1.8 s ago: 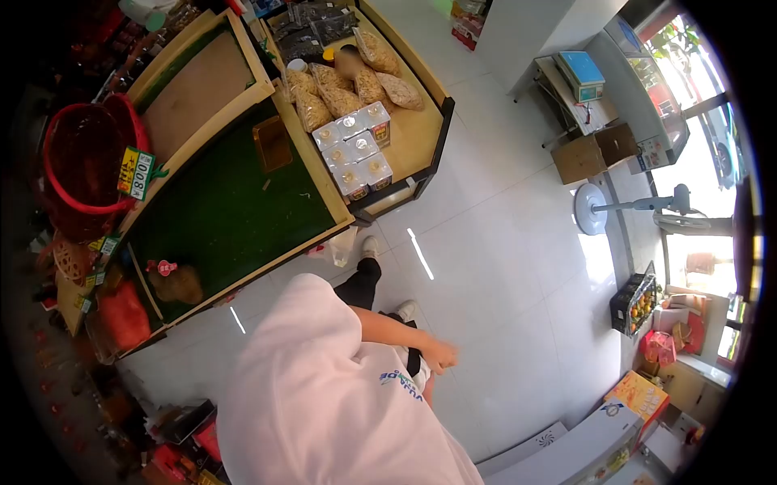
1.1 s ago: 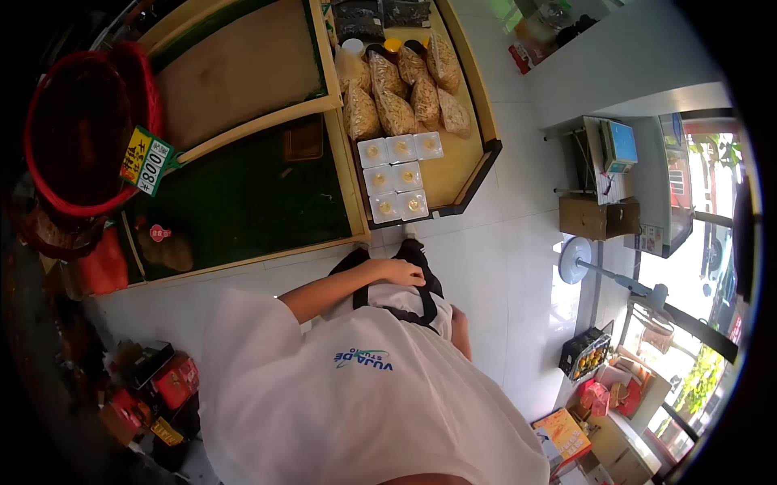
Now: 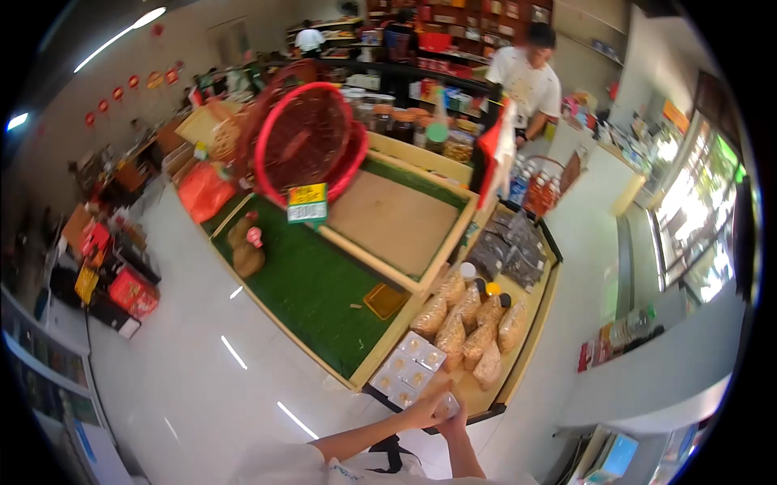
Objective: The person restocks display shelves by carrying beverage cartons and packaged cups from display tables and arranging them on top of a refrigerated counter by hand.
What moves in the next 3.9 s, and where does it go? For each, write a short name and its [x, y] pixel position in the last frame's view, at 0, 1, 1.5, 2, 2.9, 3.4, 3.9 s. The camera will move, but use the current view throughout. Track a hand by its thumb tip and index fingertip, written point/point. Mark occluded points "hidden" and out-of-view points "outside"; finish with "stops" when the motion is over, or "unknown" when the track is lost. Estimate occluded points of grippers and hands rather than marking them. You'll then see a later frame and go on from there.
blue coconut juice carton: [447, 406] outside outside outside hidden hidden hidden
left hand: [444, 415]/[448, 387] outside outside unknown
right hand: [461, 398]/[445, 392] outside outside outside unknown

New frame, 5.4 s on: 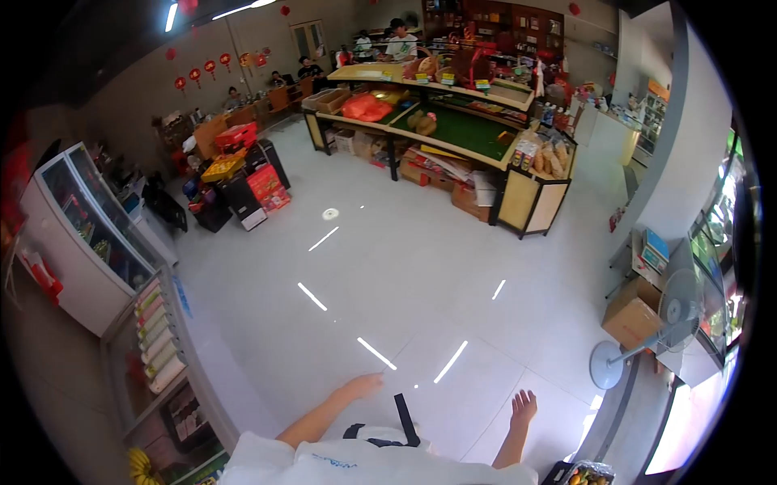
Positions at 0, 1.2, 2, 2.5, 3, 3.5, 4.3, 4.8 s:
blue coconut juice carton: [526, 160] [526, 160] [526, 160] [526, 160] [526, 160] [526, 160] [532, 159] [536, 146]
left hand: [381, 388]/[382, 379] [370, 299]/[368, 306] [427, 231]/[426, 240] [435, 198]/[435, 203] [447, 178]/[447, 182] [503, 160]/[501, 163] [534, 159]/[528, 159] [535, 155]/[528, 144]
right hand: [531, 397]/[527, 393] [481, 317]/[483, 324] [514, 243]/[513, 249] [521, 233]/[521, 240] [521, 184]/[521, 190] [541, 166]/[538, 171] [535, 158]/[530, 162] [540, 143]/[535, 147]

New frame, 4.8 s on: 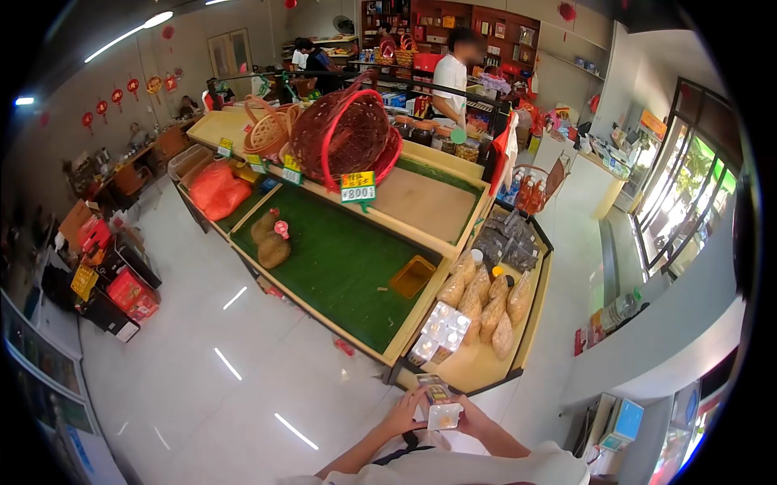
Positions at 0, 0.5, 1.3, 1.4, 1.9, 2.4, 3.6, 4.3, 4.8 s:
blue coconut juice carton: [439, 404] [285, 461] outside outside outside hidden hidden hidden hidden
left hand: [428, 424]/[424, 389] [291, 469]/[277, 453] outside outside unknown
right hand: [452, 401]/[438, 401] [297, 450]/[296, 459] outside outside outside unknown

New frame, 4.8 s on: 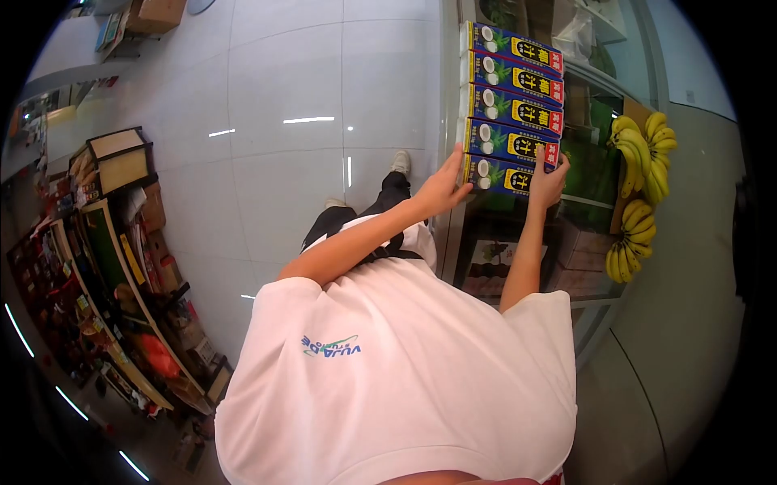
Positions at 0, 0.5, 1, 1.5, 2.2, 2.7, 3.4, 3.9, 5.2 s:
left hand: [470, 186]/[458, 143] [465, 186]/[461, 145] [464, 183]/[458, 144] [463, 184]/[457, 144] [370, 180]/[368, 165] [255, 296]/[260, 291] [167, 424]/[169, 434] [126, 407]/[128, 422] [135, 308]/[142, 311]
right hand: [542, 149]/[560, 157] [549, 145]/[563, 152] [549, 144]/[559, 153] [551, 117]/[561, 123] [488, 111]/[511, 106] [236, 228]/[232, 221] [228, 172]/[240, 163] [181, 197]/[187, 190] [89, 315]/[87, 313]

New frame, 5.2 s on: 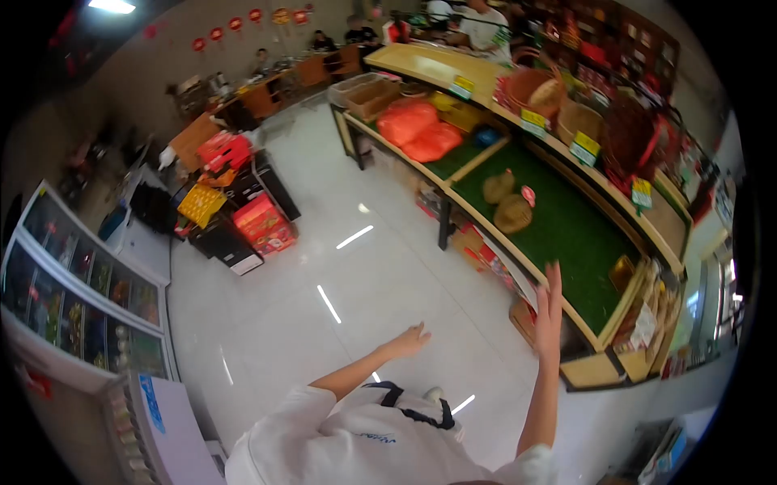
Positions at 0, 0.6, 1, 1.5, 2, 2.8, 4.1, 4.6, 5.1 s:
left hand: [429, 333]/[421, 316] [491, 214]/[498, 197] [436, 129]/[414, 96] [433, 113]/[406, 88] [425, 105]/[403, 81] [419, 117]/[399, 105] [409, 81]/[393, 67] [415, 76]/[401, 60] [411, 93]/[398, 78]
right hand: [542, 294]/[557, 271] [460, 262]/[458, 238] [475, 261]/[480, 244] [488, 298]/[494, 292] [489, 291]/[494, 287] [491, 308]/[494, 306] [498, 343]/[497, 344] [500, 340]/[497, 343] [496, 345]/[494, 346]

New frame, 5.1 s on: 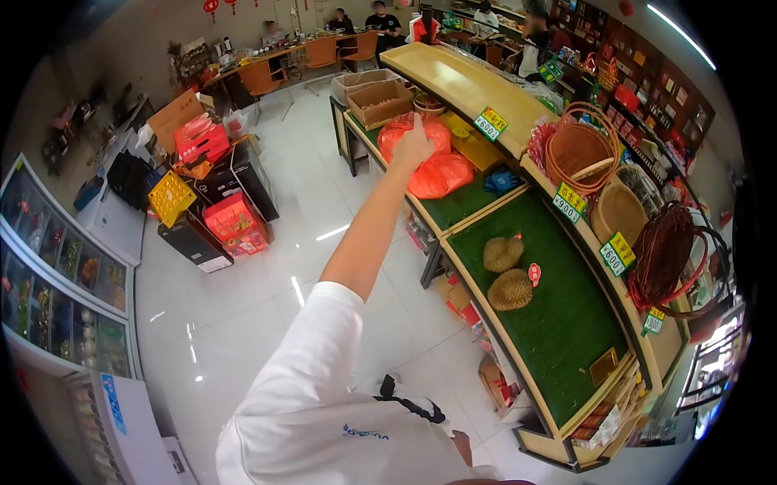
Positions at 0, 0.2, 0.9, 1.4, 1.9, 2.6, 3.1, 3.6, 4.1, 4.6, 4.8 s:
left hand: [428, 139]/[415, 111] [424, 154]/[419, 125] [413, 152]/[408, 122] [421, 156]/[415, 124] [424, 166]/[420, 136] [442, 172]/[437, 142] [447, 118]/[432, 82] [452, 177]/[443, 145] [470, 147]/[413, 106] [486, 170]/[451, 104] [491, 181]/[460, 123]

